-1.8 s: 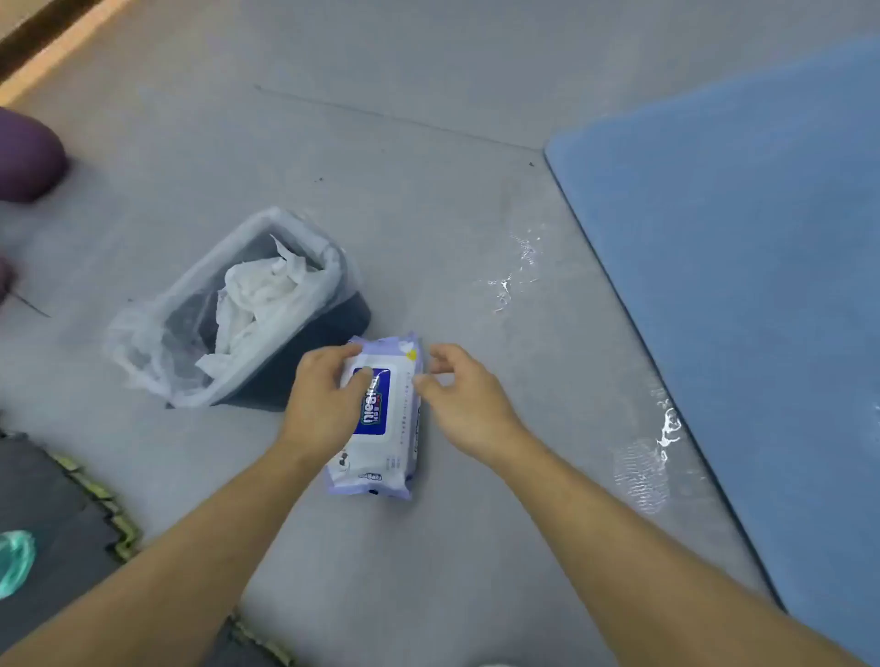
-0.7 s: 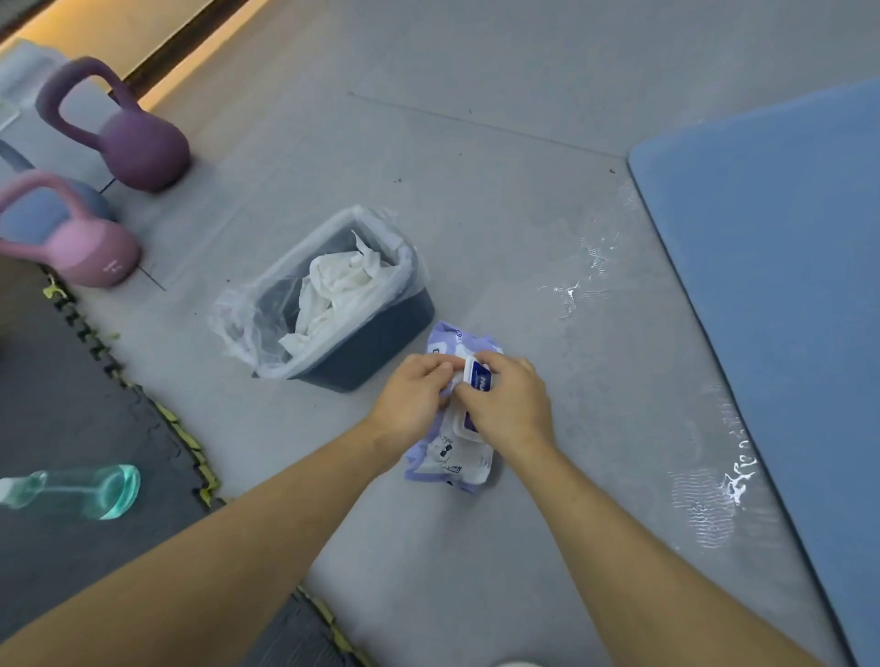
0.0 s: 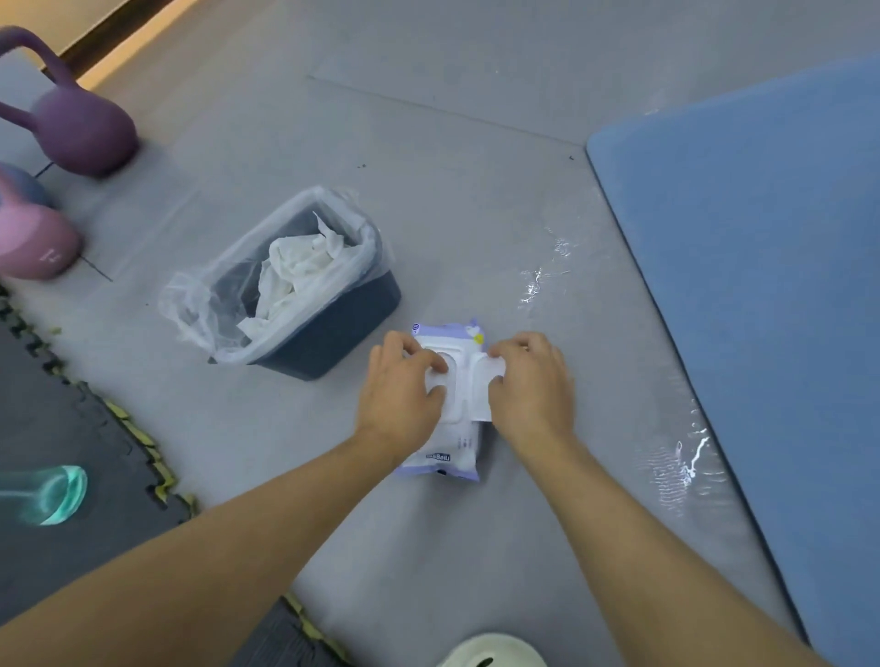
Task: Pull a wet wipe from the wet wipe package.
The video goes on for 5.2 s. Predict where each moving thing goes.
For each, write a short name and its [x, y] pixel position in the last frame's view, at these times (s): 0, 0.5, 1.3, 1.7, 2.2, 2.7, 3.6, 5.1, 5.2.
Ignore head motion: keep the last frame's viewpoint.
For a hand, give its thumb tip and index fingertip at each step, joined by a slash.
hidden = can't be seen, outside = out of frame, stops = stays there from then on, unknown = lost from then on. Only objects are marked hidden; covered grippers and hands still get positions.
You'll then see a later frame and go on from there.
left hand: [435, 384]/[442, 368] [432, 374]/[434, 379] [430, 377]/[426, 376] [436, 387]/[437, 382] [431, 376]/[430, 378] [418, 376]/[421, 384] [427, 381]/[423, 386] [450, 396]/[457, 366] [438, 398]/[438, 372]
right hand: [512, 381]/[493, 354] [453, 377]/[449, 376] [458, 389]/[451, 393] [459, 387]/[452, 383] [464, 386]/[454, 386] [458, 394]/[449, 392] [433, 379]/[436, 387] [590, 332]/[583, 329] [575, 338]/[570, 336]

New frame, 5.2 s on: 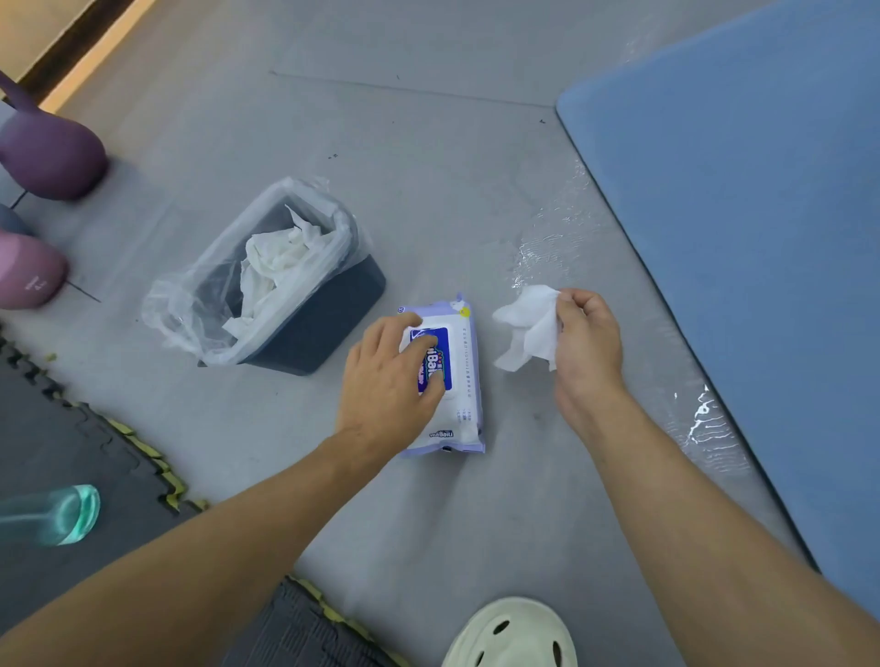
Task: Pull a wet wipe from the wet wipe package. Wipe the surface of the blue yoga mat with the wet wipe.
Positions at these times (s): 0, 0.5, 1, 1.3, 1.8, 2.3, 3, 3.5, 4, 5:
purple and white wet wipe package: [443, 378] [441, 379] [461, 394] [475, 374] hidden hidden hidden hidden hidden hidden
white wet wipe: [532, 327] [533, 323] [625, 327] [779, 327] outside hidden outside outside outside [859, 116]
left hand: [431, 375]/[429, 351] [435, 428]/[422, 350] [440, 346]/[470, 315] [793, 258]/[818, 295] outside unknown
right hand: [561, 300]/[554, 298] [573, 298]/[565, 296] [666, 299]/[662, 298] [830, 302]/[836, 287] outside unknown

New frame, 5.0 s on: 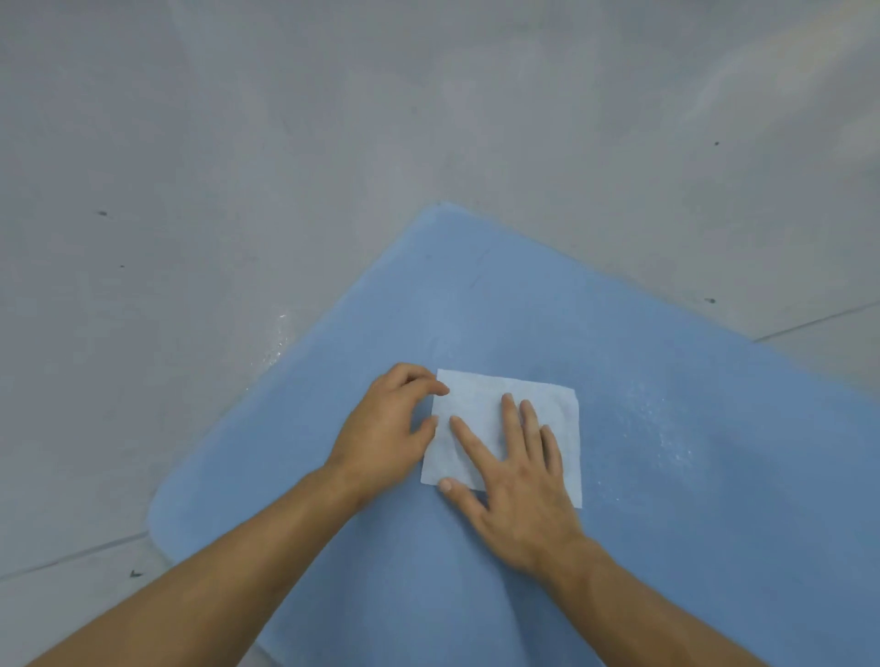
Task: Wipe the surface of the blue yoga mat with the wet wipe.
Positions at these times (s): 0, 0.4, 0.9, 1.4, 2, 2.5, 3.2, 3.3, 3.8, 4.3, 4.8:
white wet wipe: [502, 435] [505, 436] [504, 383] [555, 443] [556, 364] [439, 333] [548, 395] [503, 345] [532, 307] [569, 341] [439, 263]
left hand: [431, 414]/[446, 388] [578, 526]/[581, 452] [504, 403]/[493, 358] [546, 512]/[558, 461] [541, 428]/[540, 379] [434, 363]/[417, 328] [515, 445]/[533, 410] [483, 388]/[486, 359] [530, 357]/[530, 319] [553, 391]/[567, 350] [452, 299]/[443, 262]
right hand: [447, 475]/[456, 413] [623, 448]/[638, 408] [632, 455]/[643, 413] [628, 456]/[642, 414] [627, 454]/[643, 413] [629, 454]/[643, 413] [627, 457]/[641, 414] [627, 456]/[641, 413] [626, 456]/[642, 413] [635, 433]/[647, 392] [641, 397]/[658, 358]

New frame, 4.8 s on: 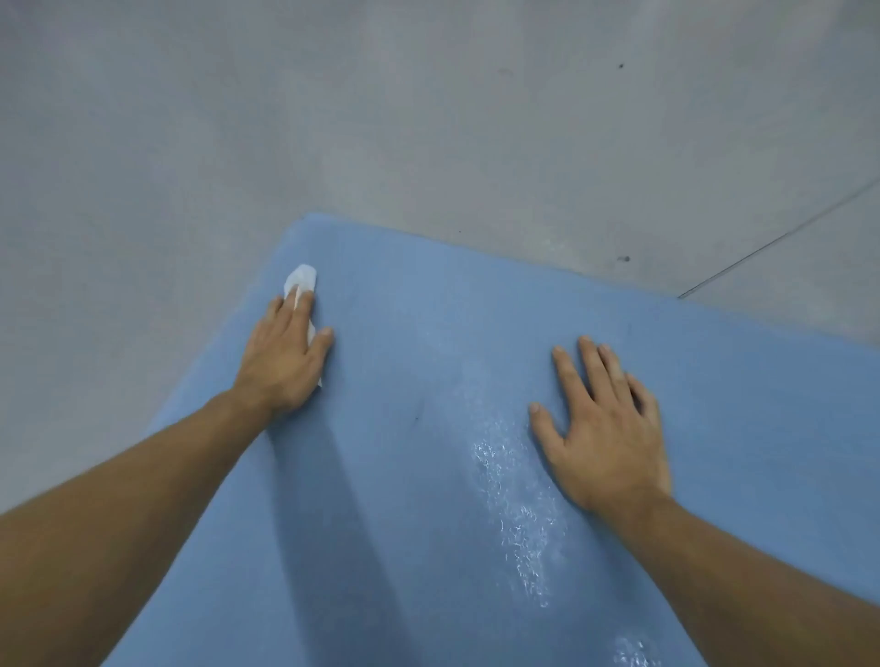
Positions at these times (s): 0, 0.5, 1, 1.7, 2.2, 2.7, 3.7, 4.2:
white wet wipe: [301, 292] [440, 338] [387, 264] [322, 245] [476, 239] [290, 221] [322, 260] [280, 285]
left hand: [325, 329]/[309, 288] [418, 371]/[426, 329] [404, 331]/[395, 291] [319, 277]/[306, 250] [487, 287]/[484, 251] [299, 258]/[285, 238] [340, 316]/[330, 278] [277, 324]/[276, 287]

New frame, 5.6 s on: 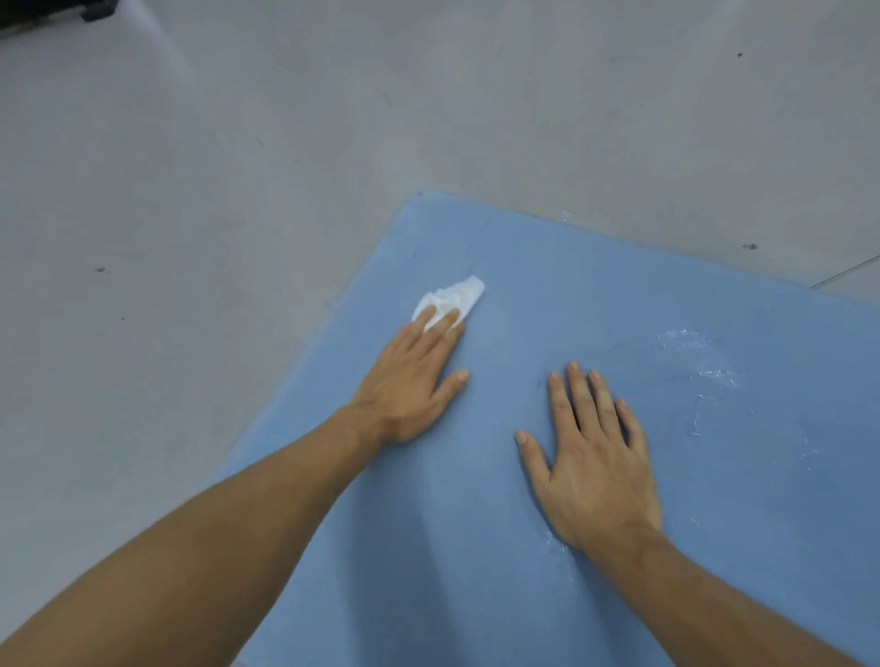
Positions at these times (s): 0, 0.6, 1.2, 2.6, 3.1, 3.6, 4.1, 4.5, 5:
white wet wipe: [450, 301] [360, 265] [451, 316] [310, 306] [405, 342] [327, 342] [367, 364] [416, 399] [284, 372]
left hand: [463, 370]/[456, 320] [387, 304]/[358, 277] [431, 378]/[432, 327] [331, 347]/[312, 313] [415, 423]/[401, 365] [327, 400]/[313, 352] [383, 449]/[365, 390] [422, 478]/[419, 416] [306, 428]/[280, 377]

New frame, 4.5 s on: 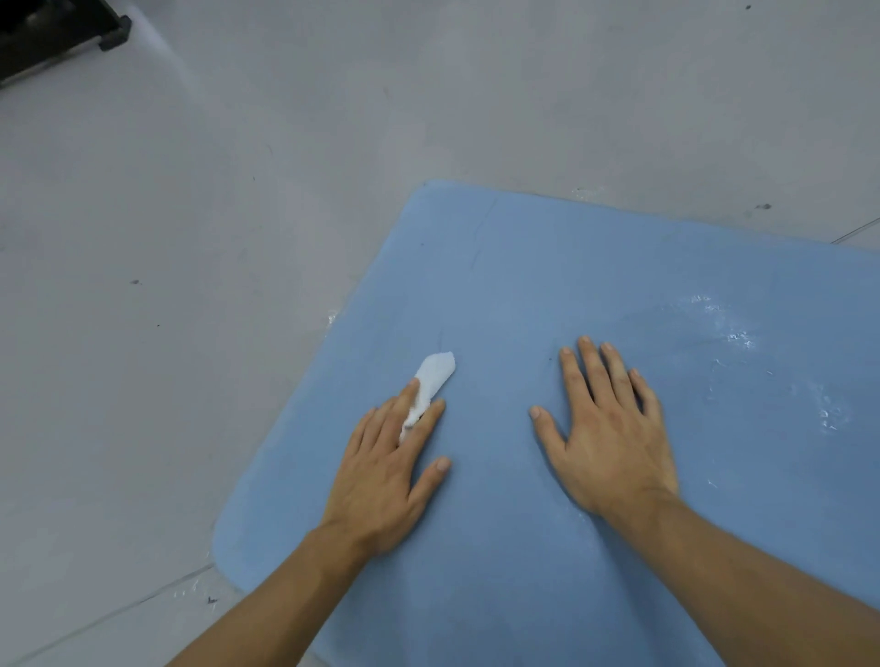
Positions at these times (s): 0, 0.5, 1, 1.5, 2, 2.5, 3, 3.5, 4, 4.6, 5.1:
white wet wipe: [430, 381] [307, 363] [413, 385] [287, 383] [440, 422] [325, 406] [443, 467] [322, 457] [358, 470] [244, 484] [408, 528]
left hand: [440, 454]/[435, 397] [330, 413]/[303, 368] [430, 459]/[403, 395] [317, 440]/[286, 401] [454, 512]/[432, 437] [333, 465]/[312, 417] [453, 563]/[433, 482] [334, 528]/[312, 461] [382, 558]/[352, 486] [271, 539]/[239, 494] [429, 631]/[405, 544]
right hand: [543, 408]/[574, 353] [544, 407]/[575, 353] [545, 406]/[574, 351] [542, 461]/[567, 391] [543, 512]/[569, 438] stops

